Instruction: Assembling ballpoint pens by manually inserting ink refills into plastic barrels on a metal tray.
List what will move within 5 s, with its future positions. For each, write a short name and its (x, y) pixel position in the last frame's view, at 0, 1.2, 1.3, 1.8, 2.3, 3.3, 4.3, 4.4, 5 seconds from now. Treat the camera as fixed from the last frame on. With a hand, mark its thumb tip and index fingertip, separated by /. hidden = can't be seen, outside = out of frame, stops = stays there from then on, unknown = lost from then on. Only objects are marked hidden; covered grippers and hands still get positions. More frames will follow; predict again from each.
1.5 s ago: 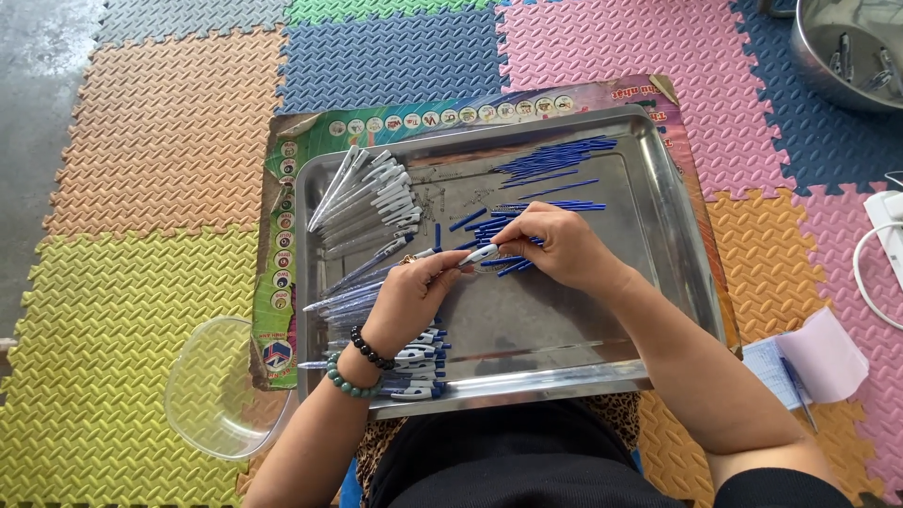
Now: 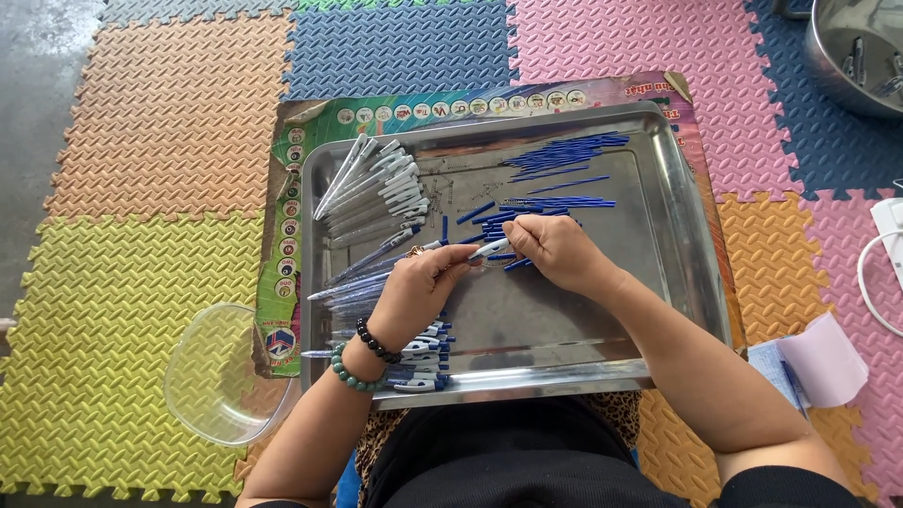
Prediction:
clear pen barrel with white clip: (477, 254) (474, 251) (473, 250) (406, 237) (394, 258) hidden hidden hidden hidden
clear pen barrel with white clip: hidden hidden hidden hidden (383, 240) (404, 213) (470, 239) stops
left hand: (462, 268)/(478, 243) (457, 264)/(474, 242) (458, 263)/(473, 239) (397, 246)/(418, 229) (374, 248)/(380, 237) (406, 225)/(405, 210) (465, 255)/(471, 235) (460, 254)/(469, 235) (457, 249)/(464, 231)
right hand: (508, 222)/(517, 258) (507, 216)/(512, 256) (504, 220)/(511, 258) (533, 192)/(531, 187) (513, 202)/(515, 198) (525, 191)/(523, 190) (533, 203)/(518, 186) (528, 207)/(514, 202) (514, 217)/(510, 211)

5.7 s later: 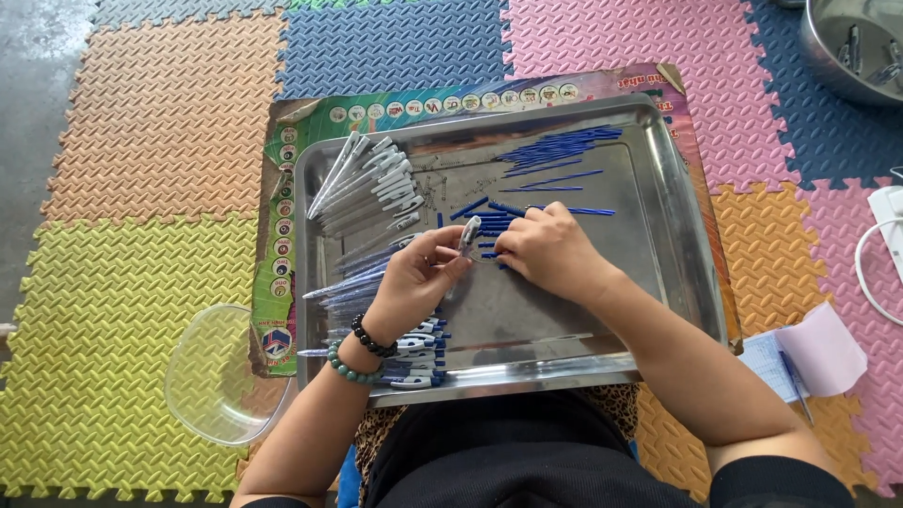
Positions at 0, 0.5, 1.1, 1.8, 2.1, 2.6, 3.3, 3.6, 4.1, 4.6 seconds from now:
clear pen barrel with white clip: (464, 243) (463, 246) (470, 253) (470, 255) (470, 257) (419, 240) (398, 247) hidden hidden hidden
clear pen barrel with white clip: hidden hidden hidden hidden hidden hidden (388, 228) (448, 229) (458, 235) (467, 239)
thin blue ink refill: hidden hidden hidden hidden hidden hidden hidden (602, 213) (602, 213) (562, 210)
blue plastic pen plunger: (497, 255) (494, 214) (506, 221) (496, 229) hidden hidden hidden hidden hidden hidden
left hand: (464, 264)/(465, 229) (465, 266)/(465, 232) (466, 273)/(472, 240) (466, 272)/(471, 244) (466, 272)/(471, 244) (417, 253)/(427, 231) (383, 240)/(383, 233) (441, 240)/(443, 226) (447, 247)/(450, 231) (464, 256)/(465, 237)
right hand: (500, 255)/(506, 249) (509, 217)/(502, 209) (520, 212)/(514, 202) (503, 226)/(499, 225) (500, 230)/(496, 231) (526, 183)/(520, 180) (522, 194)/(520, 191) (502, 204)/(497, 197) (493, 223)/(488, 216) (570, 202)/(572, 204)

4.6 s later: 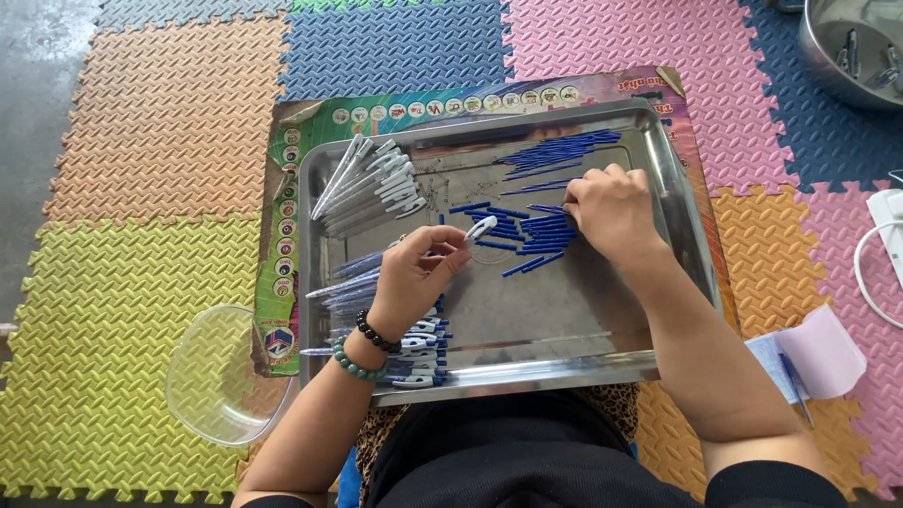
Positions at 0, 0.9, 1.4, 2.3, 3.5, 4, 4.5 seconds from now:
thin blue ink refill: (564, 207) (526, 199) (506, 219) hidden hidden hidden hidden
blue plastic pen plunger: hidden hidden hidden (503, 201) (503, 225) hidden hidden
right hand: (572, 200)/(574, 201) (531, 197)/(533, 189) (519, 203)/(518, 198) (520, 198)/(513, 192) (510, 222)/(503, 215) (501, 232)/(494, 227) (499, 231)/(495, 228)

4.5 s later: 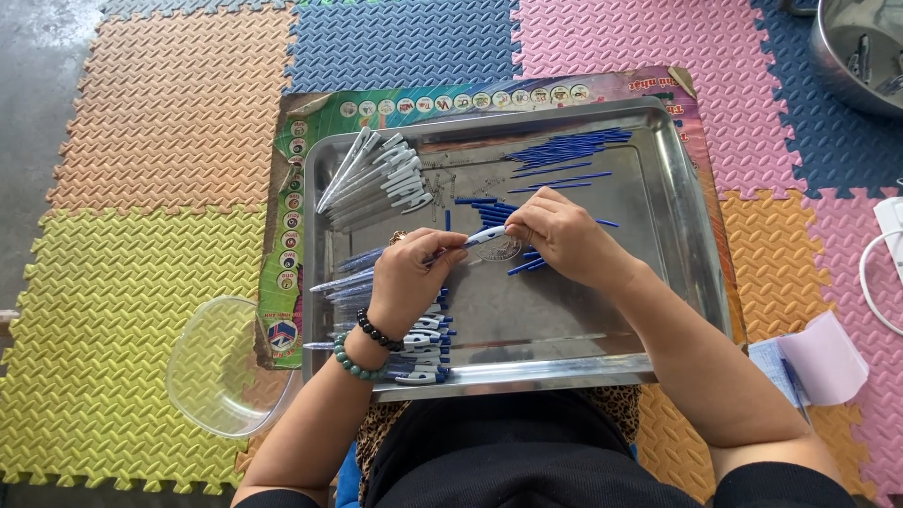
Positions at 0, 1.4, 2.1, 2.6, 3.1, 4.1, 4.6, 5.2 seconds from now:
clear pen barrel with white clip: (471, 240) (394, 242) hidden hidden hidden hidden hidden hidden
clear pen barrel with white clip: hidden (386, 210) (451, 218) (472, 230) (483, 237) (478, 234) (494, 254) (481, 239)
thin blue ink refill: (604, 223) (604, 223) hidden hidden (577, 217) (555, 214) hidden hidden
left hand: (461, 252)/(465, 230) (380, 221)/(384, 211) (432, 227)/(444, 215) (457, 238)/(464, 222) (469, 249)/(476, 233) (460, 248)/(469, 230) (470, 267)/(487, 251) (462, 261)/(478, 245)
right hand: (507, 230)/(502, 227) (501, 205)/(504, 199) (512, 192)/(511, 186) (515, 212)/(510, 205) (596, 223)/(601, 213) (578, 217)/(571, 211) (551, 231)/(521, 225) (563, 271)/(556, 255)

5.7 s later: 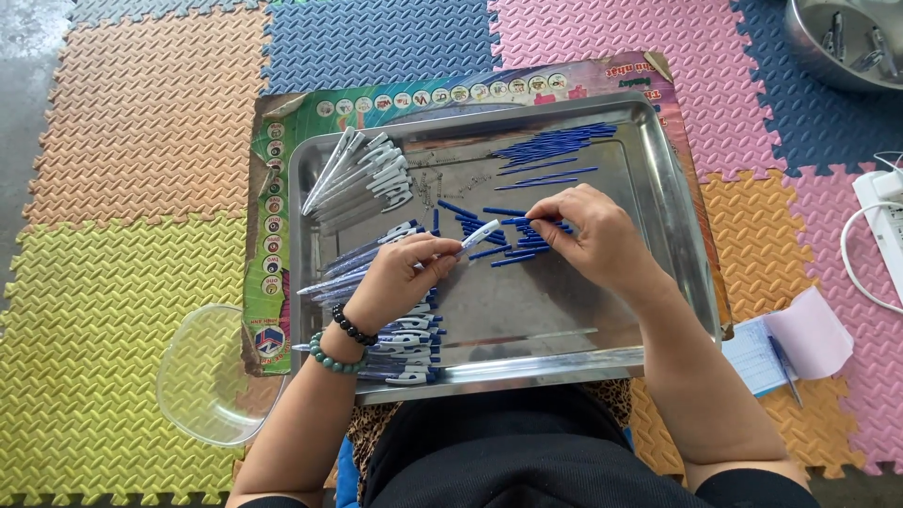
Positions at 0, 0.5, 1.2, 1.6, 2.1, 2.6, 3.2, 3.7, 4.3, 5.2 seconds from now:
clear pen barrel with white clip: (467, 243) (471, 250) (470, 249) (470, 247) (469, 250) (450, 238) (382, 240) hidden hidden hidden
clear pen barrel with white clip: hidden hidden hidden hidden hidden hidden hidden (379, 213) (431, 222) (439, 226)
left hand: (449, 263)/(463, 243) (452, 268)/(465, 246) (452, 268)/(464, 248) (451, 266)/(464, 245) (451, 265)/(462, 245) (432, 250)/(446, 234) (363, 228)/(373, 214) (375, 226)/(369, 222) (420, 227)/(425, 218) (427, 230)/(434, 216)
right hand: (534, 225)/(527, 215) (527, 230)/(523, 221) (530, 215)/(526, 208) (516, 227)/(509, 224) (509, 225)/(506, 237) (502, 222)/(498, 220) (448, 203)/(450, 200) (448, 207)/(457, 209) (476, 204)/(472, 200) (476, 208)/(470, 196)

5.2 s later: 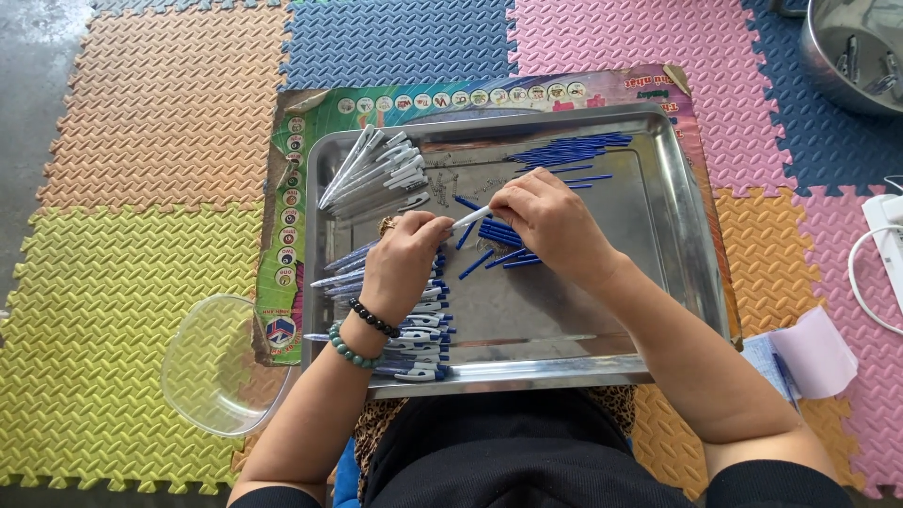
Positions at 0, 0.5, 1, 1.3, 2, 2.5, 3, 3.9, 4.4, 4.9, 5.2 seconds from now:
clear pen barrel with white clip: (456, 226) (454, 219) (461, 230) (471, 239) (474, 239) (474, 246) (474, 244) hidden hidden hidden hidden
clear pen barrel with white clip: hidden hidden hidden hidden hidden hidden hidden (453, 226) (454, 225) (463, 231) (476, 235)
thin blue ink refill: hidden hidden hidden hidden hidden hidden hidden (550, 193) (544, 187) (523, 207) (515, 212)
blue plastic pen plunger: hidden (512, 206) (503, 212) (512, 223) (521, 216) (515, 229) (513, 229) hidden hidden hidden hidden
left hand: (444, 229)/(451, 216) (445, 233)/(453, 221) (444, 238)/(452, 222) (454, 249)/(464, 232) (456, 253)/(467, 234) (456, 254)/(467, 232) (455, 255)/(467, 239) (438, 239)/(448, 225) (441, 236)/(451, 225) (446, 243)/(456, 229) (460, 248)/(471, 232)
right hand: (494, 210)/(488, 198) (521, 205)/(522, 198) (513, 209)/(508, 201) (520, 222)/(512, 213) (536, 209)/(532, 208) (527, 227)/(520, 227) (523, 231)/(519, 225) (576, 192)/(580, 186) (557, 185)/(550, 183) (537, 205)/(534, 199) (527, 207)/(518, 200)

